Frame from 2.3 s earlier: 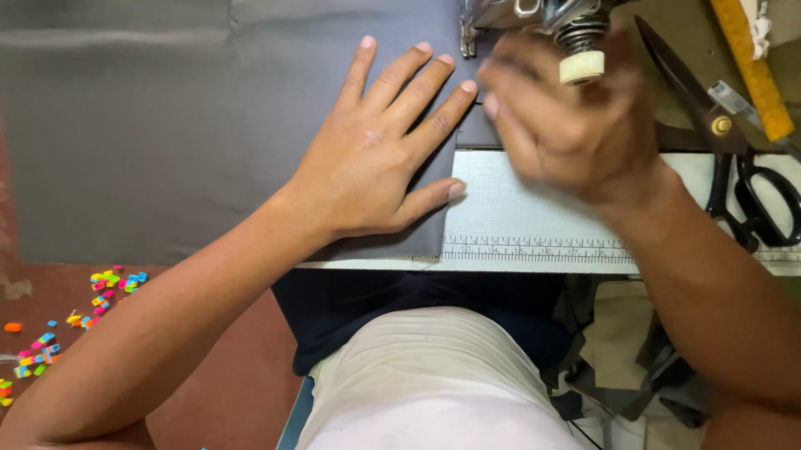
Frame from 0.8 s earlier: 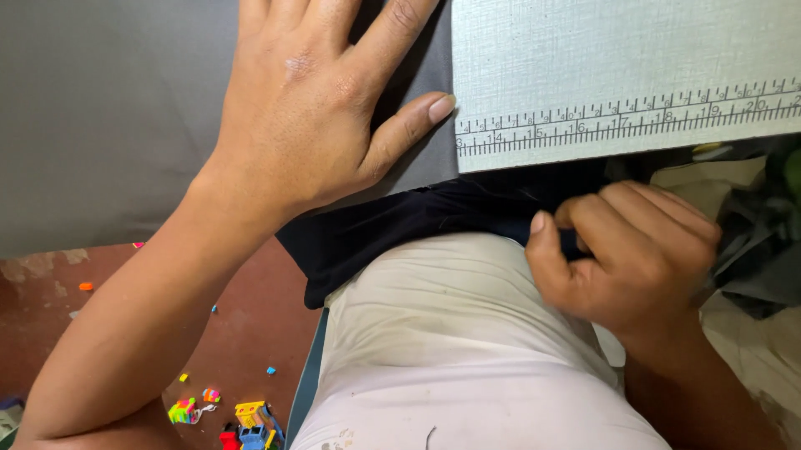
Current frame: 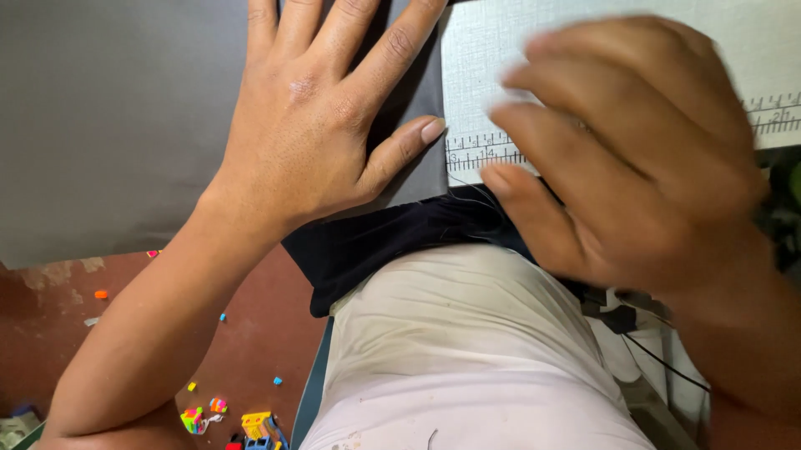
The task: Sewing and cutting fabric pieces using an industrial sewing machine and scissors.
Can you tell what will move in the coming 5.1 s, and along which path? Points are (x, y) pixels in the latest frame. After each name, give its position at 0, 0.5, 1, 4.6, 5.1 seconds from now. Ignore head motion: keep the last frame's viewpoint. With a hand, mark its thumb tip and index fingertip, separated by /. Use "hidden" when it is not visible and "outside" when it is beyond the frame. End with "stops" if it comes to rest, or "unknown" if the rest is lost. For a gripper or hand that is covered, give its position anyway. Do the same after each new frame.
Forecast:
gray fabric piece: (175, 112) (193, 59) (103, 66) outside outside
right hand: (488, 173)/(501, 111) (406, 110)/(426, 14) (393, 126)/(423, 20) unknown

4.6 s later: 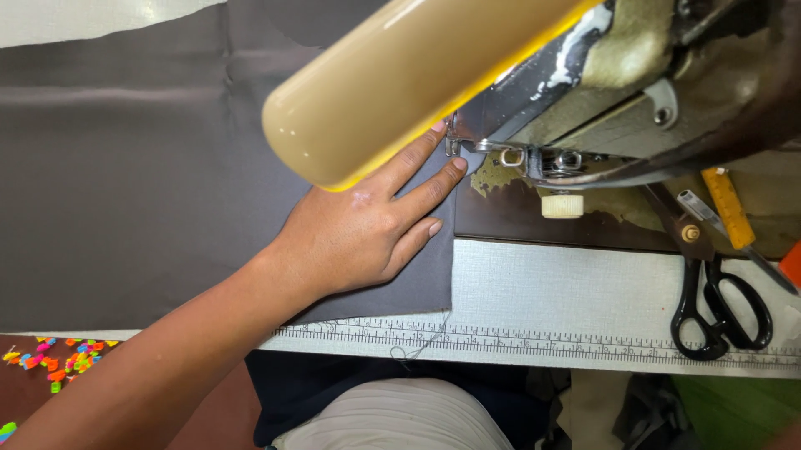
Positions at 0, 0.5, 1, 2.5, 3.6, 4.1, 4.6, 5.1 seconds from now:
gray fabric piece: (219, 175) (228, 176) (246, 187) (239, 184) (293, 214) (236, 211) (244, 221) (267, 231)
left hand: (434, 216)/(457, 166) (440, 216)/(464, 164) (441, 219)/(465, 167) (443, 218)/(466, 168) (458, 224)/(483, 180) (446, 225)/(471, 180) (446, 223)/(469, 182) (454, 287)/(467, 236)

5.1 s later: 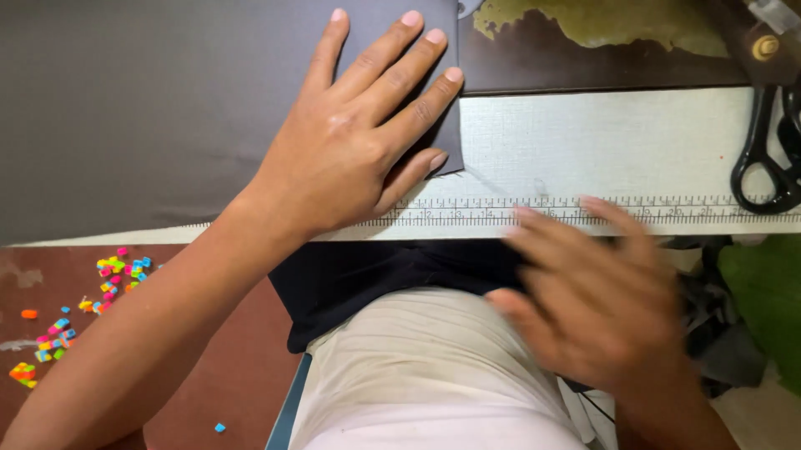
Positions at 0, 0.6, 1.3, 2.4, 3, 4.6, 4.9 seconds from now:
gray fabric piece: (219, 87) (230, 84) (207, 83) (214, 71) (236, 87) (187, 79) (193, 69)
narrow white strip: hidden hidden hidden hidden hidden (566, 150) (438, 90)
left hand: (449, 147)/(458, 79) (446, 151)/(465, 85) (426, 159)/(449, 87) (447, 104)/(433, 88) (439, 161)/(444, 154) (450, 218)/(438, 166) (445, 207)/(435, 153)
right hand: (491, 285)/(516, 291) (477, 174)/(497, 199) (446, 219)/(466, 179) (457, 202)/(461, 177) (489, 165)/(495, 184) (599, 393)/(576, 369) (475, 250)/(456, 222)

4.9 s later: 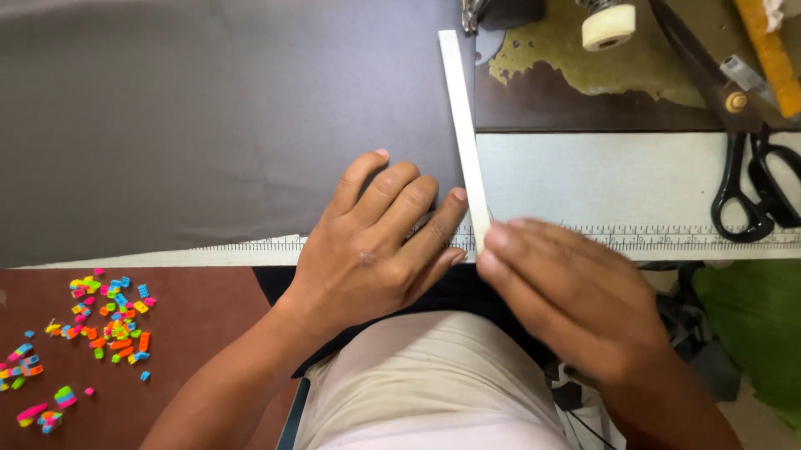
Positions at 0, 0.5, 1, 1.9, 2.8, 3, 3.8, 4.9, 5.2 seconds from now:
gray fabric piece: (238, 119) (270, 116) (280, 120) (277, 105) (241, 111) (234, 105) (240, 95) (232, 83) (233, 77)
narrow white strip: (466, 144) (469, 110) (476, 110) (473, 119) (462, 120) (463, 115) (462, 103) (463, 85) (463, 76)
left hand: (468, 246)/(456, 196) (473, 244)/(457, 198) (468, 206)/(456, 192) (469, 155)/(471, 118) (472, 152)/(452, 104) (483, 160)/(447, 109) (473, 154)/(454, 87) (446, 138)/(456, 97) (450, 128)/(458, 86)
right hand: (499, 288)/(482, 262) (487, 217)/(469, 208) (484, 213)/(471, 214) (480, 134)/(487, 95) (475, 132)/(476, 92) (473, 143)/(477, 87) (475, 131)/(476, 76) (476, 152)/(475, 101) (477, 143)/(476, 91)

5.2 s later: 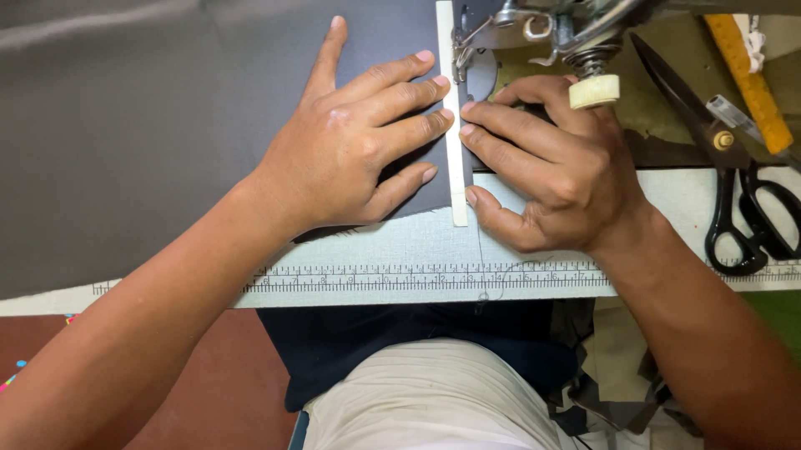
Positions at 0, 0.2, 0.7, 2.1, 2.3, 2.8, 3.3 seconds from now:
gray fabric piece: (225, 119) (223, 113) (239, 117) (224, 112) (226, 106) (215, 75) (224, 67)
narrow white strip: (452, 114) (453, 103) (456, 102) (453, 95) (453, 92) (454, 65) (452, 46)
left hand: (440, 163)/(447, 122) (441, 156)/(447, 111) (430, 157)/(455, 153) (424, 177)/(449, 164) (423, 170)/(449, 156) (420, 150)/(447, 135) (412, 132)/(446, 127)
right hand: (467, 178)/(465, 128) (468, 170)/(467, 120) (495, 169)/(498, 165) (470, 242)/(475, 182) (472, 235)/(476, 175) (472, 207)/(475, 153) (487, 164)/(479, 142)

